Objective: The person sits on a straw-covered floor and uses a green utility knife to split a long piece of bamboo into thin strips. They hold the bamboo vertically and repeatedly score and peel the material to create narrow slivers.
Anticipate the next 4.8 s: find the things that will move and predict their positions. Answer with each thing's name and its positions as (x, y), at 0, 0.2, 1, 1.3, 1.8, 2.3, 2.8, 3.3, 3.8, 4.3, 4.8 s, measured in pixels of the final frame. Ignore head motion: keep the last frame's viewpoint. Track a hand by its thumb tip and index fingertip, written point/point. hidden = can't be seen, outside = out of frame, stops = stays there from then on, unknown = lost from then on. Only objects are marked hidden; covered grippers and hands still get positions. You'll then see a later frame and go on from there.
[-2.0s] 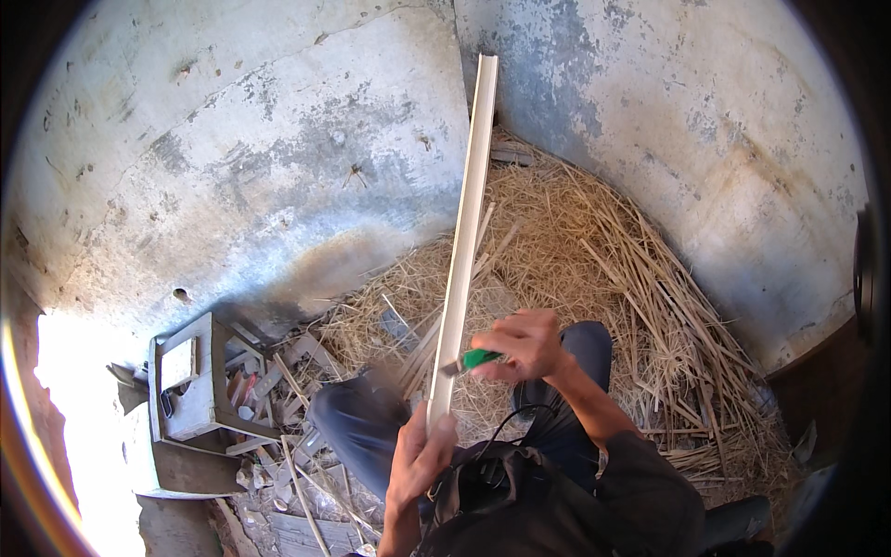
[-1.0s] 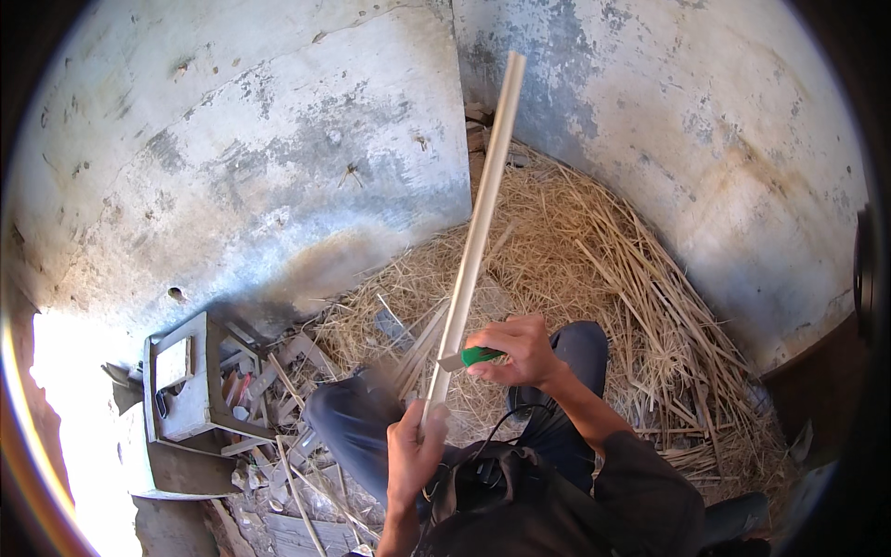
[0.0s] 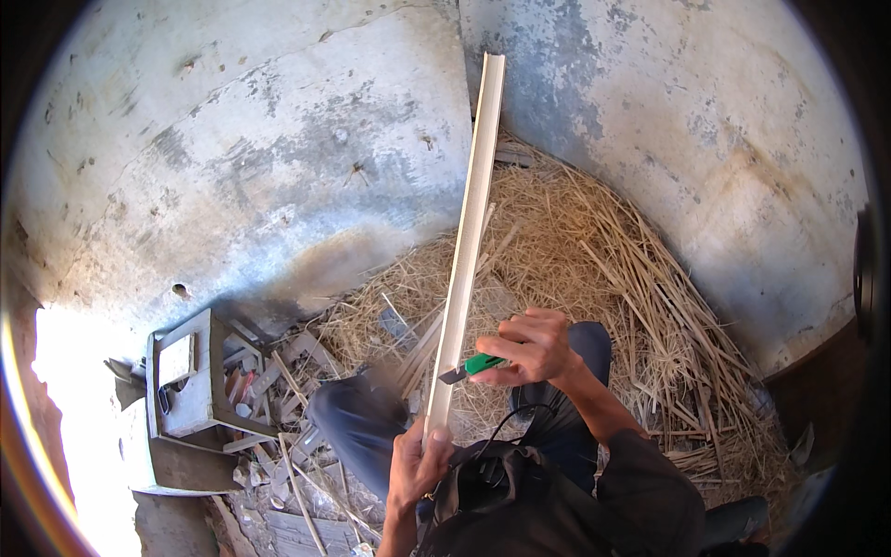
long split bamboo piece: (466, 256) (460, 259) (482, 273) (483, 276) (464, 248) (464, 257) (465, 267) (480, 318) (491, 336) (471, 334) (487, 331)
green utility knife: (477, 365) (481, 351) (504, 312) (501, 317) (479, 357) (476, 360) (477, 359) (529, 277) (556, 215) (524, 242) (544, 246)
left hand: (439, 426)/(445, 445) (438, 429)/(443, 449) (443, 414)/(442, 419) (449, 390)/(440, 386) (452, 387)/(461, 384) (456, 394)/(459, 376) (451, 403)/(452, 405) (456, 438)/(455, 451) (450, 452)/(451, 470) (446, 409)/(437, 404) outside
right hand: (469, 377)/(484, 347) (478, 356)/(492, 329) (469, 329)/(472, 326) (465, 335)/(470, 330) (469, 372)/(468, 343) (466, 374)/(468, 343) (469, 371)/(470, 343) (517, 285)/(519, 267) (546, 217)/(546, 216) (505, 247)/(492, 255) (519, 245)/(518, 259)

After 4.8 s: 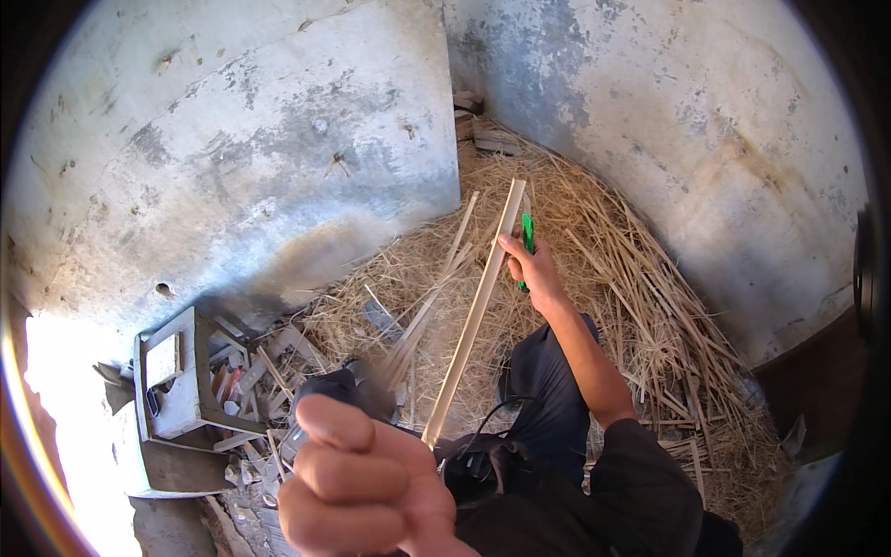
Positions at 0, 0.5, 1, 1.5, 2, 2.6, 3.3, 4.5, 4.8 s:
long split bamboo piece: (471, 323) (472, 324) (474, 321) (458, 304) (466, 284) (447, 215) (417, 196) (419, 212) (423, 210)
green utility knife: (528, 235) (531, 236) (537, 235) (534, 209) (541, 191) (483, 278) (464, 304) (441, 335) (474, 262)
left hand: outside outside (406, 327)/(409, 324) (403, 366)/(397, 372) (423, 396)/(415, 397) (450, 350)/(442, 344) (417, 356)/(441, 376) (399, 357)/(429, 385) (401, 367)/(430, 398)
right hand: (503, 235)/(502, 249) (505, 235)/(509, 251) (509, 233)/(511, 246) (505, 208)/(510, 224) (513, 186)/(506, 193) (449, 302)/(441, 291) (459, 319)/(449, 301) (438, 354)/(437, 324) (467, 275)/(461, 259)

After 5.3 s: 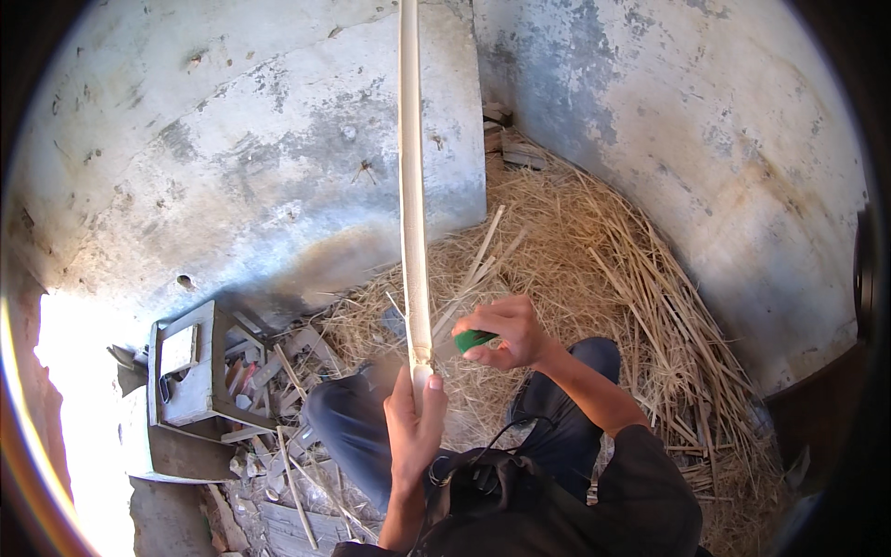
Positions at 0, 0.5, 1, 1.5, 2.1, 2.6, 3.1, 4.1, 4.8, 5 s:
long split bamboo piece: (412, 216) (451, 214) (439, 212) (427, 217) (392, 233) (446, 220) (437, 225) (417, 251) (414, 271) (419, 266)
green utility knife: (469, 340) (465, 342) (463, 341) (458, 339) (513, 264) (461, 349) (461, 347) (447, 349) stops
left hand: (435, 376)/(438, 384) (446, 376)/(434, 380) (442, 376)/(433, 388) (436, 381)/(431, 394) (420, 390)/(419, 406) (445, 384)/(434, 389) (444, 392)/(439, 387) (432, 394)/(439, 399) (424, 402)/(427, 415) (420, 402)/(417, 410)
right hand: (460, 354)/(461, 331) (460, 361)/(458, 336) (458, 358)/(458, 332) (454, 352)/(459, 329) (509, 269)/(499, 269) (454, 368)/(453, 343) (456, 366)/(457, 338) (444, 364)/(449, 335) stops

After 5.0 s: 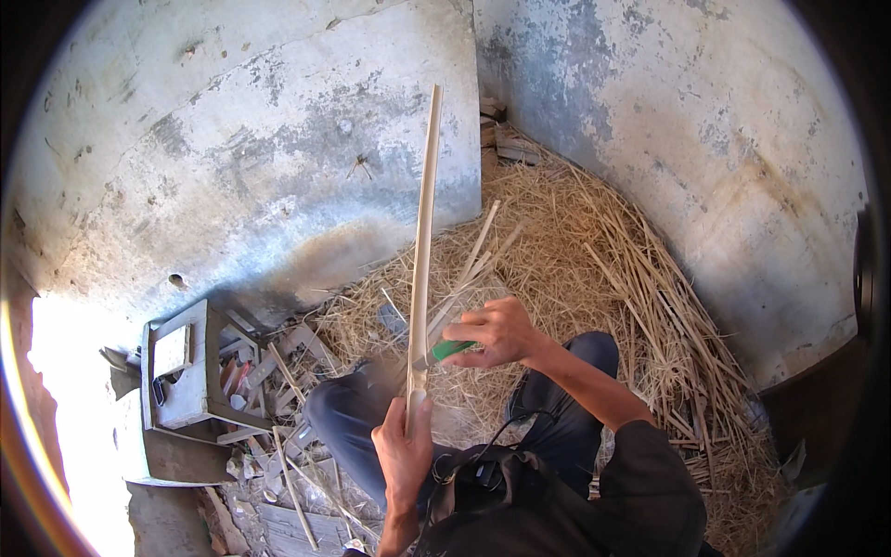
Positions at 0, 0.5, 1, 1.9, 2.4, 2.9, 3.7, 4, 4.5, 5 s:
long split bamboo piece: (422, 262) (385, 275) (410, 240) (427, 221) (424, 227) (428, 243) (459, 282) (414, 240) (445, 226) (442, 244)
green utility knife: (447, 350) (509, 253) (471, 335) (465, 344) (466, 341) (469, 330) (535, 240) (488, 315) (470, 341) (477, 325)
left hand: (424, 401)/(421, 409) (410, 408)/(417, 419) (435, 389)/(442, 399) (459, 384)/(449, 374) (457, 387)/(447, 374) (452, 390)/(442, 393) (461, 425)/(452, 423) (441, 397)/(436, 399) (452, 387)/(441, 403) (452, 400)/(449, 408)
right hand: (445, 364)/(450, 339) (498, 261)/(497, 256) (464, 354)/(462, 329) (461, 363)/(458, 339) (460, 358)/(460, 334) (460, 347)/(465, 324) (521, 246)/(520, 238) (481, 328)/(476, 304) (464, 358)/(466, 330) (472, 328)/(477, 308)

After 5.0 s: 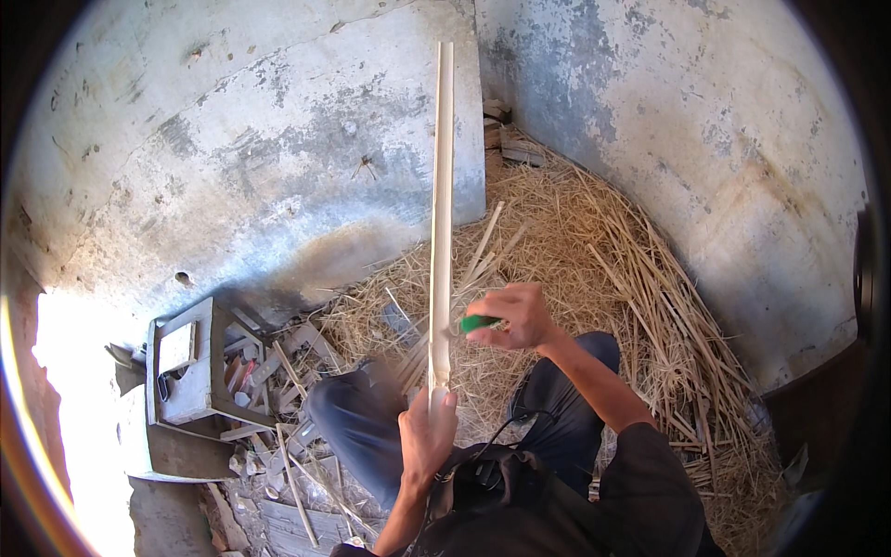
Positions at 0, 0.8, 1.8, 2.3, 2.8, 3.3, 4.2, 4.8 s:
long split bamboo piece: (441, 244) (450, 255) (468, 253) (452, 284) (461, 268) (466, 268) (465, 279) (469, 307)
green utility knife: (475, 323) (496, 291) (487, 308) (508, 292) (480, 338) (480, 334) (486, 322) (515, 275)
left hand: (450, 397)/(448, 405) (454, 379)/(457, 367) (453, 359)/(468, 367) (450, 395)/(454, 395) (464, 387)/(461, 376) (468, 378)/(449, 376) (456, 390)/(437, 390) (453, 414)/(440, 407)
right hand: (470, 326)/(475, 306) (488, 301)/(491, 283) (480, 318)/(487, 296) (499, 301)/(502, 287) (476, 357)/(476, 331) (474, 352)/(476, 326) (477, 337)/(485, 314) (493, 301)/(501, 285)

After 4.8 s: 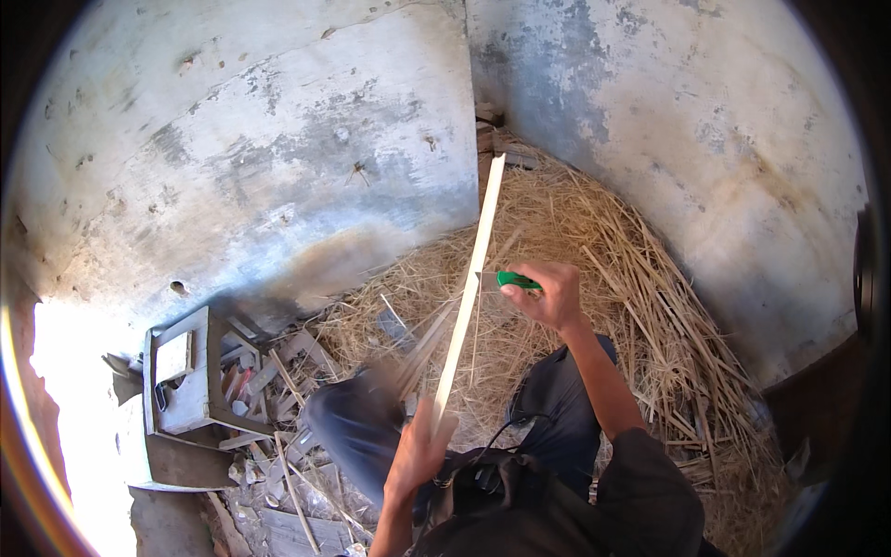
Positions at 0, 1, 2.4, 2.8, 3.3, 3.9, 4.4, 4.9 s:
long split bamboo piece: (465, 313) (452, 357) (443, 222) (459, 211) (458, 212) (451, 224) (448, 230) (448, 257)
green utility knife: (511, 280) (553, 234) (492, 314) (475, 346) (471, 340) (472, 335) (472, 327) (515, 278)
left hand: (451, 420)/(438, 414) (442, 452)/(422, 447) (443, 374)/(446, 374) (454, 375)/(452, 374) (448, 370)/(438, 357) (445, 374)/(442, 369) (442, 381)/(439, 375) (445, 407)/(442, 400)
right hand: (489, 306)/(497, 291) (546, 235)/(556, 233) (484, 327)/(481, 308) (471, 364)/(468, 338) (463, 357)/(466, 332) (466, 349)/(468, 326) (466, 343)/(469, 323) (505, 282)/(505, 280)

